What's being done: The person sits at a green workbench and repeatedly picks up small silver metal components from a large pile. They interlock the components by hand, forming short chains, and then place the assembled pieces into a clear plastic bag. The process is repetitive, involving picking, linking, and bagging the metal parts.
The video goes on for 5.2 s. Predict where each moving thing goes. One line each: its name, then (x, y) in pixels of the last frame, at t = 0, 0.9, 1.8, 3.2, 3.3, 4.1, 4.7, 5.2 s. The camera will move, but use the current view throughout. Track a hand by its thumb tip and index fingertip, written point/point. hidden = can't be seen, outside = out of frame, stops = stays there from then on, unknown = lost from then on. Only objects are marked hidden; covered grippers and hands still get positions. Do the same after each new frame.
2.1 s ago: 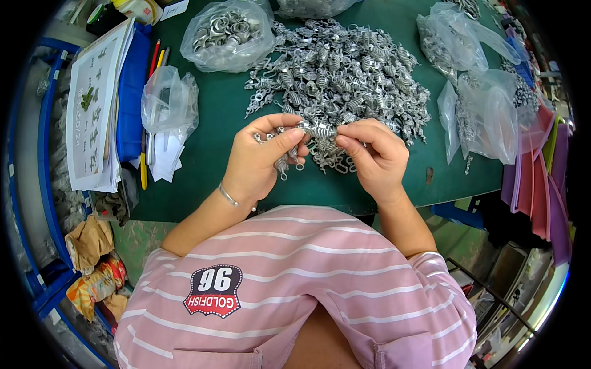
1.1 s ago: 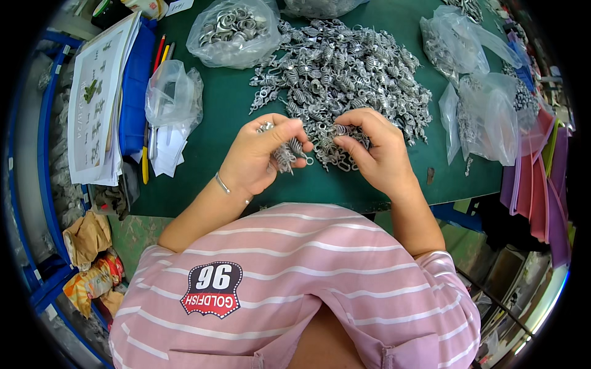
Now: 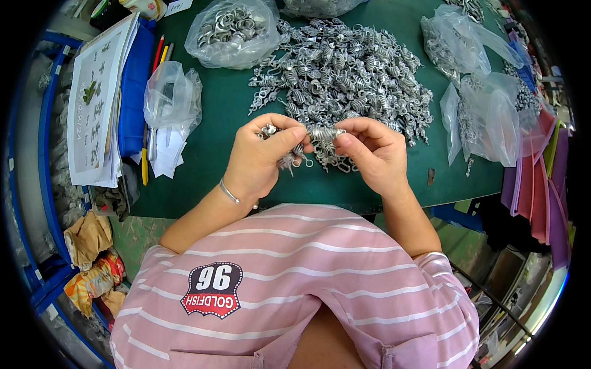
bunch of silver metal components: (282, 149) (272, 142) (278, 142) (269, 136) (268, 136) (260, 138) (275, 146) (276, 148)
ribbed silver metal component: (322, 135) outside hidden hidden hidden hidden hidden hidden
ribbed silver metal component: hidden hidden (311, 126) outside outside hidden hidden hidden
ribbed silver metal component: hidden hidden hidden hidden hidden (297, 112) (310, 127) (313, 130)
left hand: (299, 128)/(299, 128) (272, 113)/(274, 118) (294, 125)/(294, 118) (276, 116)/(273, 105) (274, 115)/(272, 105) (263, 113)/(266, 106) (283, 123)/(285, 122) (290, 130)/(291, 124)
right hand: (339, 138)/(337, 130) outside (310, 137)/(308, 113) outside outside (301, 123)/(297, 97) (319, 138)/(317, 122) (329, 136)/(327, 119)

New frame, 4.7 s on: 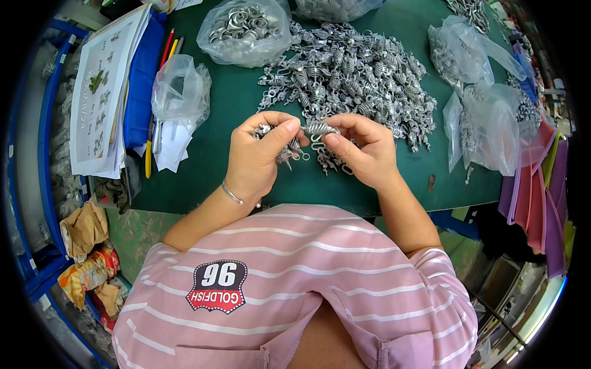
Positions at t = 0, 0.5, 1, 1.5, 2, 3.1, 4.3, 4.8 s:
ribbed silver metal component: hidden hidden hidden hidden hidden (315, 125) (297, 140) hidden
left hand: (292, 123)/(294, 122) (299, 129)/(299, 124) (300, 131)/(298, 123) (284, 120)/(283, 111) (286, 119)/(286, 117) (294, 124)/(297, 121) (281, 124)/(290, 115) (268, 121)/(274, 115)
right hand: (326, 139)/(325, 124) (337, 137)/(336, 121) (337, 139)/(337, 124) outside (323, 104)/(329, 91) (329, 134)/(331, 116) (323, 111)/(324, 103) (311, 114)/(315, 101)

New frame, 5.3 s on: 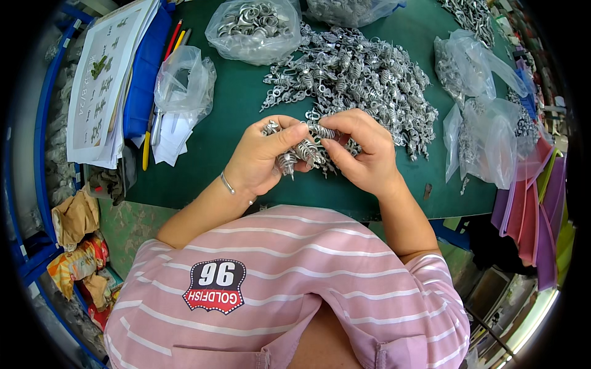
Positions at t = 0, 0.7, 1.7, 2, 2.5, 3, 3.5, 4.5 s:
bunch of silver metal components: (291, 149) (290, 147) (324, 115) (414, 79) hidden hidden hidden hidden
left hand: (298, 123)/(302, 129) (300, 127)/(298, 123) (354, 132)/(337, 73) (359, 113)/(353, 61) (252, 92)/(243, 69) (289, 110)/(290, 86) (314, 124)/(315, 108) (339, 126)/(344, 121)
right hand: (328, 140)/(327, 122) (344, 131)/(338, 116) (339, 95)/(312, 82) (435, 70)/(418, 59) (466, 71)/(473, 65) (451, 102)/(443, 91) (444, 97)/(442, 87) (361, 141)/(371, 120)

